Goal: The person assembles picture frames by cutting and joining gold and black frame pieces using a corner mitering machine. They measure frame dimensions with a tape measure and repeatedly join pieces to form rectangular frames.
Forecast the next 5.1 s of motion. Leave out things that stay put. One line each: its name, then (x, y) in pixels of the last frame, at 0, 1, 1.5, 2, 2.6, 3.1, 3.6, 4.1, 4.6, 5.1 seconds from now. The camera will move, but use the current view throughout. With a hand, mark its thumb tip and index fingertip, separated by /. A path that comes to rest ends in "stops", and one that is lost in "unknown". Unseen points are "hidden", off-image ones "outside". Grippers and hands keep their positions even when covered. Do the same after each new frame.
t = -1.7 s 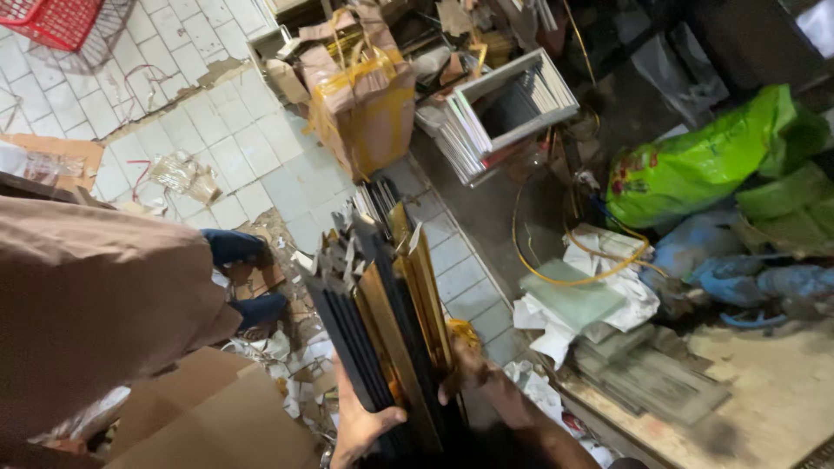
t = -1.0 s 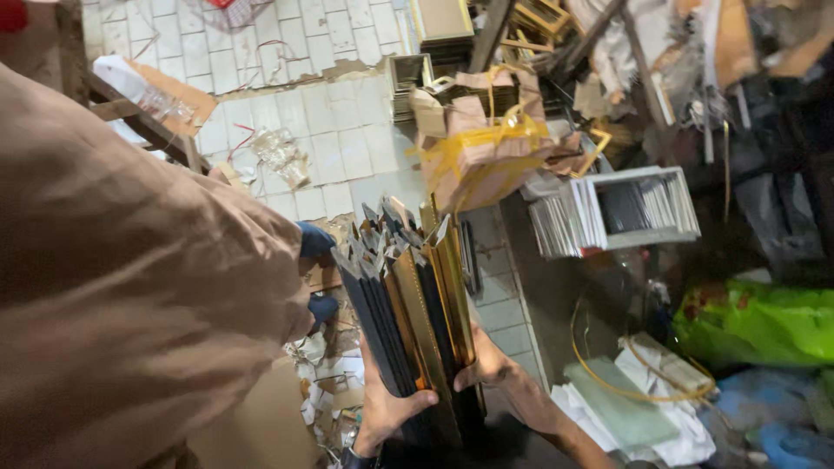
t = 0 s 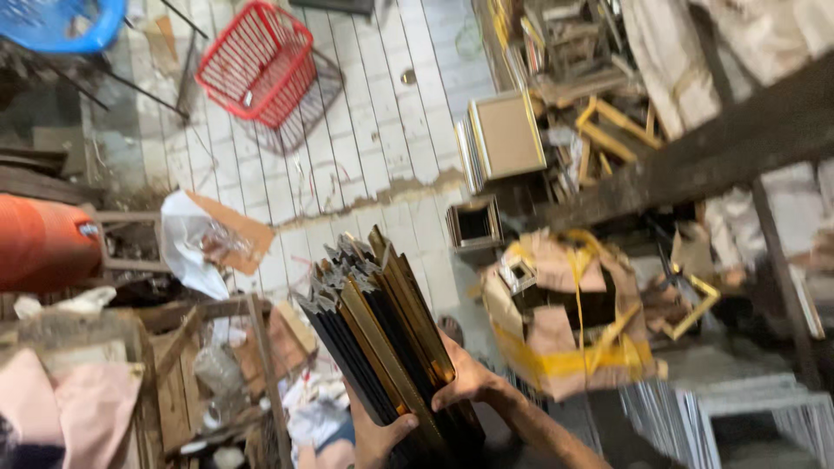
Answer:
bundle of long gold and black frame strips: (388, 345) outside outside outside outside outside outside outside outside outside
left hand: (415, 416)/(361, 358) outside outside outside outside outside outside outside outside outside
right hand: (435, 409)/(412, 326) (371, 25)/(372, 24) outside outside outside outside outside outside outside outside

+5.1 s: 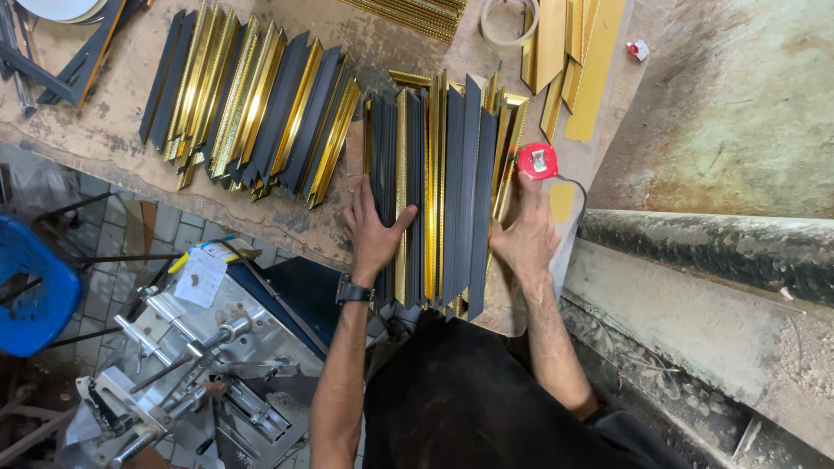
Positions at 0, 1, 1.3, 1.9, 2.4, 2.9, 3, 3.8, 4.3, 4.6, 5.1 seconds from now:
bundle of long gold and black frame strips: (437, 195) (444, 209) (459, 222) stops
short gold and black frame strip: hidden hidden hidden (288, 126) (264, 298) (200, 434) (189, 407) (204, 400) (193, 401) (188, 397) (186, 412)
long gold and black frame strip: hidden (504, 202) (535, 224) (538, 222) (535, 279) (309, 430) (295, 409) (296, 362) (287, 361) (283, 363) (281, 372)
left hand: (413, 214)/(365, 181) (382, 199)/(364, 173) (353, 167)/(340, 136) (303, 153)/(296, 133) (270, 335)/(243, 319) (208, 454)/(191, 444) (202, 428)/(184, 425) (217, 404)/(199, 399) (201, 403)/(184, 399) (200, 407)/(184, 402) (197, 414)/(182, 408)
right hand: (495, 219)/(523, 174) (508, 199)/(515, 193) (547, 206)/(542, 207) (550, 201)/(543, 206) (553, 249)/(553, 239) (293, 432)/(271, 423) (286, 411)/(266, 402) (281, 354)/(262, 349) (263, 357)/(249, 350) (258, 357)/(242, 352) (262, 366)/(240, 361)

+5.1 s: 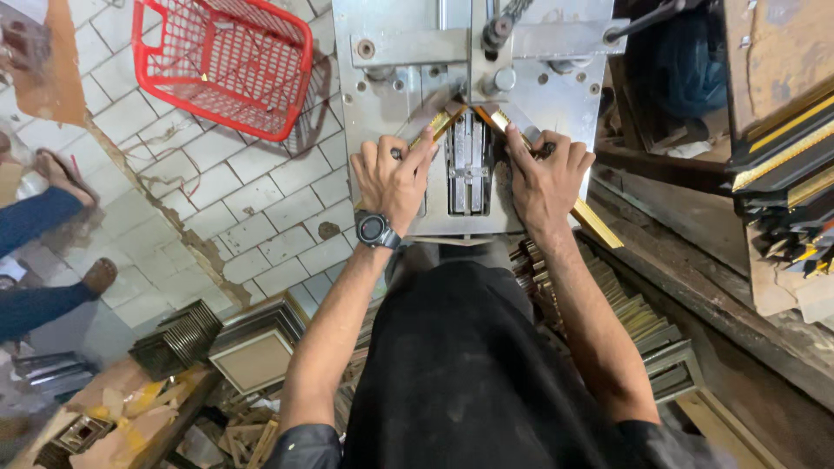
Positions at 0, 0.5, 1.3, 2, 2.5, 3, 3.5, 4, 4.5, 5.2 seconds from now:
long gold and black frame strip: (547, 175) (533, 149) (456, 214) (457, 209) (450, 211) (456, 215) (455, 218) (465, 215) (474, 216) (477, 210)
left hand: (432, 147)/(433, 128) (425, 157)/(419, 145) (442, 199)/(435, 195) (444, 200)/(438, 201) (440, 205)/(438, 204) (447, 207)/(443, 207) (445, 210)/(439, 207) (455, 207)/(448, 205) (464, 205)/(460, 203) (464, 195)/(457, 197)
right hand: (517, 152)/(513, 127) (551, 185)/(577, 147) outside (832, 110)/(831, 101) outside outside/(819, 127) outside outside outside outside

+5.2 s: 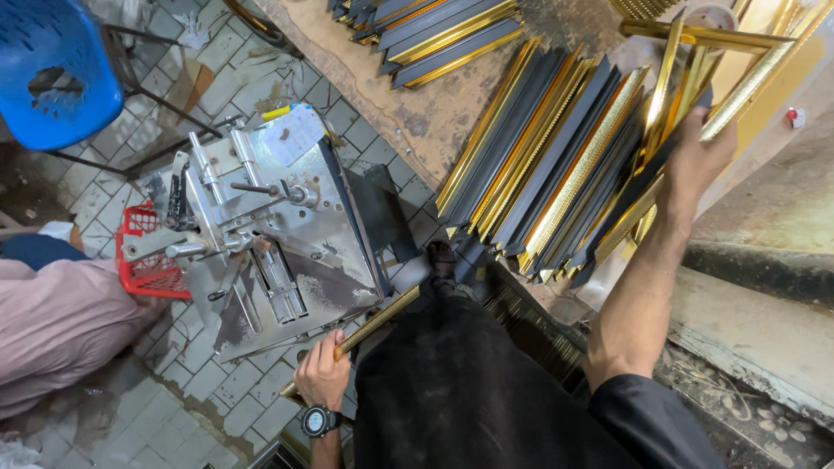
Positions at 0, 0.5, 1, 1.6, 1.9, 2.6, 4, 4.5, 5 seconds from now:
short gold and black frame strip: hidden (302, 407) (273, 421) (229, 443) (240, 434) (272, 414) (270, 394) (264, 415) (275, 396)
long gold and black frame strip: (354, 339) (352, 342) (388, 359) (334, 397) (256, 311) (279, 310) (275, 296) (276, 303) (339, 331)
gold and black joined picture frame section: (756, 72) (720, 130) (329, 347) outside (208, 353) (278, 280) (242, 295) (116, 444) outside
left hand: (338, 330)/(335, 333) (328, 334)/(324, 335) (371, 333)/(341, 307) (315, 374)/(293, 368) (260, 325)/(253, 304) (301, 279)/(286, 266) (296, 273)/(288, 263) (280, 402)/(234, 419) (300, 454)/(302, 446)
right hand: (694, 114)/(710, 112) (750, 122)/(714, 131) (481, 236)/(467, 242) (422, 276)/(395, 251) (413, 279)/(390, 250) (377, 255)/(359, 244) (366, 253)/(349, 239) (383, 270)/(367, 255) (367, 338)/(374, 312)

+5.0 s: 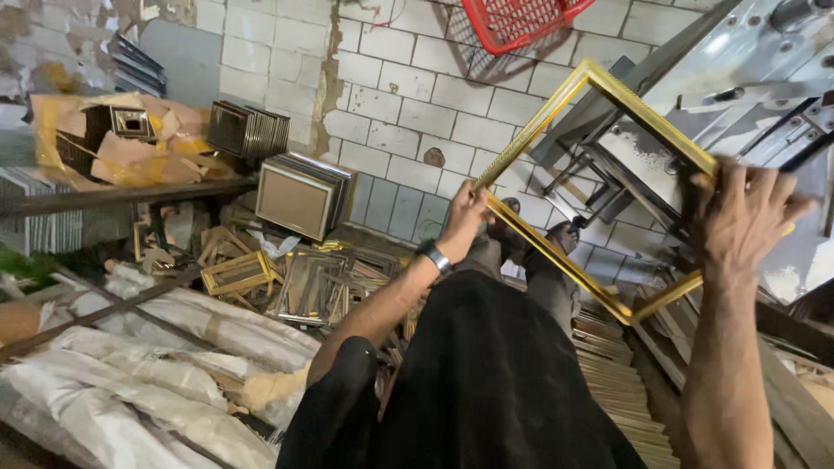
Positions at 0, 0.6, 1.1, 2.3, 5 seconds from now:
short gold and black frame strip: (532, 128) (781, 234) outside outside hidden
long gold and black frame strip: (684, 146) (632, 279) (729, 266) (737, 253) hidden
gold and black joined picture frame section: (632, 195) (648, 204) (713, 188) (727, 180) (566, 202)
left hand: (487, 190)/(490, 186) (800, 148)/(820, 145) (737, 131)/(761, 111) (784, 107)/(809, 89) (478, 248)/(503, 219)
right hand: (702, 181)/(732, 167) (674, 289)/(663, 289) (829, 187)/outside (828, 162)/outside unknown

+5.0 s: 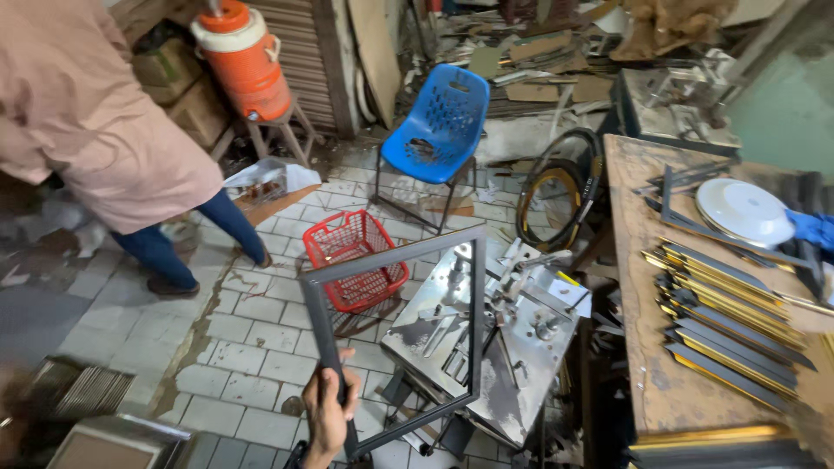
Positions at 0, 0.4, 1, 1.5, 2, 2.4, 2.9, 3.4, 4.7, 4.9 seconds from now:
gold and black joined picture frame section: (397, 339) (418, 334) (418, 344) (343, 261) (401, 288) (419, 291) (428, 294) (406, 279) (410, 282) (412, 282)
red tape measure: hidden hidden (393, 382) outside outside outside outside (552, 434) (560, 428) (558, 428)
left hand: (329, 367)/(354, 352) (343, 358)/(367, 348) (390, 386)/(391, 379) (326, 329)/(329, 335) (350, 346)/(376, 350) (363, 358)/(388, 366) (369, 354)/(387, 348) (346, 308)/(375, 317) (358, 304)/(380, 313) (357, 304)/(380, 312)

